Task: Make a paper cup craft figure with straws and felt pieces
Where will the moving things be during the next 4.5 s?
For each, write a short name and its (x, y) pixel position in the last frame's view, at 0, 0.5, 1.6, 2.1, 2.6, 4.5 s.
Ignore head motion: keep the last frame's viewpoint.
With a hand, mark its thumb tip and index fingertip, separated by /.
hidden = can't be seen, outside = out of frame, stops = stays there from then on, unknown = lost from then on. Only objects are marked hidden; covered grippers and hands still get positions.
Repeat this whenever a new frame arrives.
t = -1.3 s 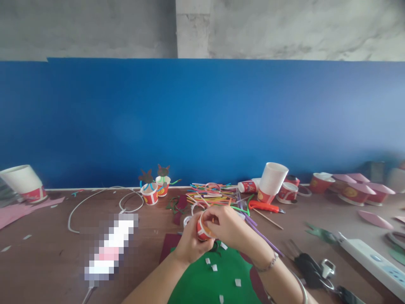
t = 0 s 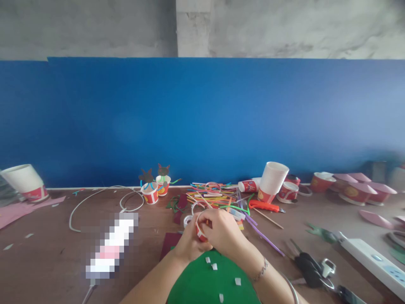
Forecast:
left hand: (217, 245)/(210, 220) (216, 243)/(209, 219) (208, 240)/(209, 220) (208, 240)/(210, 220) (206, 239)/(208, 219) (216, 243)/(214, 222)
right hand: (206, 226)/(200, 232) (207, 226)/(200, 232) (214, 232)/(210, 238) (212, 228)/(207, 232) (212, 231)/(207, 234) (209, 220)/(200, 219)

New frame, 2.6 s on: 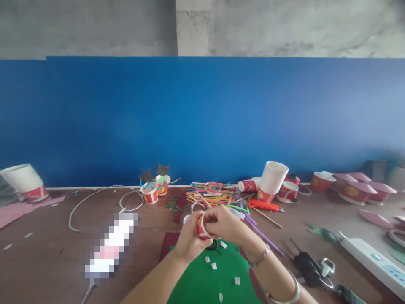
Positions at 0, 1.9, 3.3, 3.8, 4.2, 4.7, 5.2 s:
red paper cup with orange and yellow straws attached: (204, 226) (206, 230) (214, 234) (215, 235) (215, 236) (214, 238) (212, 238)
left hand: (206, 239)/(207, 218) (215, 242)/(214, 221) (205, 224)/(213, 219) stops
right hand: (212, 231)/(207, 234) (209, 220)/(200, 218) (216, 220)/(208, 218) (218, 221)/(208, 218) (216, 220)/(206, 219) (215, 222)/(205, 220) (213, 217)/(206, 220)

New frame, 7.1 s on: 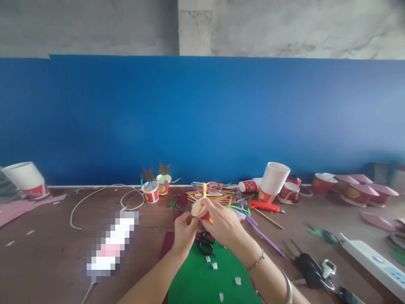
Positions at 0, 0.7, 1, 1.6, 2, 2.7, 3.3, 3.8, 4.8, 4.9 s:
red paper cup with orange and yellow straws attached: (201, 211) (200, 208) (197, 206) (197, 209) (202, 215) (205, 221) (205, 220) (200, 216) stops
left hand: (197, 219)/(198, 225) (199, 219)/(200, 223) (197, 216)/(199, 218) (208, 220)/(198, 203) (208, 223)/(201, 203) (214, 231)/(208, 208) (214, 233)/(209, 210) (209, 224)/(199, 203) (202, 224)/(196, 204) (202, 223)/(196, 203)
right hand: (207, 218)/(201, 207) (203, 216)/(206, 219) (201, 217)/(197, 217) (206, 217)/(202, 216) (212, 210)/(206, 211) (215, 213)/(202, 209) (208, 211)/(204, 211) (209, 211)/(197, 210) (209, 219)/(205, 216) (209, 220)/(206, 216)

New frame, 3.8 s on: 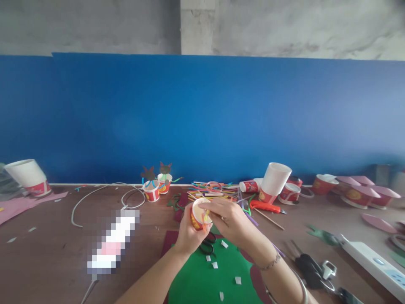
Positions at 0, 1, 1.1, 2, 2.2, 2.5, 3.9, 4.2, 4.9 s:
red paper cup with orange and yellow straws attached: (201, 215) (202, 214) (202, 214) (203, 216) (203, 216) (203, 216) (207, 223) stops
left hand: (209, 224)/(200, 203) (203, 224)/(197, 204) (203, 223)/(197, 203) (205, 227)/(200, 203) (204, 227)/(200, 203) (204, 226)/(200, 203) (206, 234)/(206, 211) stops
right hand: (211, 210)/(198, 210) (210, 218)/(206, 215) (211, 220)/(207, 216) (215, 216)/(214, 222) (217, 215)/(217, 219) (216, 216)/(217, 222) (214, 221)/(215, 225) (213, 219)/(212, 224) (213, 216)/(214, 221)

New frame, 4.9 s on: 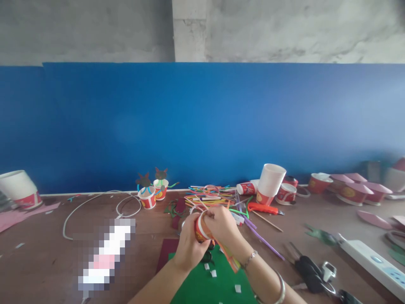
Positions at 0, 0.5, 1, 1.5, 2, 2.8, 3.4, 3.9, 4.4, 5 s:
red paper cup with orange and yellow straws attached: (202, 227) (203, 227) (202, 226) (202, 226) (202, 226) (202, 227) (199, 220) (197, 219) (195, 217) (204, 227)
left hand: (203, 238)/(200, 215) (204, 238)/(200, 215) (203, 236)/(200, 215) (202, 235)/(200, 214) (201, 233)/(199, 214) (205, 239)/(199, 215) (208, 229)/(200, 213) (207, 228)/(194, 209) (207, 226)/(198, 210) (214, 239)/(209, 216)
right hand: (210, 220)/(211, 226) (210, 220)/(213, 226) (210, 219)/(214, 224) (209, 219)/(213, 222) (210, 220)/(211, 223) (209, 219)/(213, 227) (211, 221)/(205, 209) (208, 223)/(211, 234) unknown

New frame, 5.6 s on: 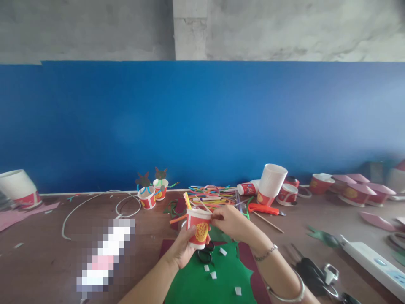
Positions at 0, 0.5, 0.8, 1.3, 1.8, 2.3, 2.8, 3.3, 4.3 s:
left hand: (196, 225)/(204, 222) (205, 236)/(206, 220) (215, 246)/(206, 211) (208, 236)/(201, 215) (206, 234)/(196, 213) (204, 233)/(192, 213) (206, 233)/(192, 213) (206, 238)/(195, 216) (202, 226)/(202, 223)
right hand: (213, 222)/(214, 229) (231, 219)/(220, 219) (213, 222)/(206, 224) (211, 227)/(207, 231) (214, 229)/(207, 233) (212, 231)/(206, 236) (213, 231)/(207, 235) (209, 230)/(202, 234) (220, 215)/(209, 222)

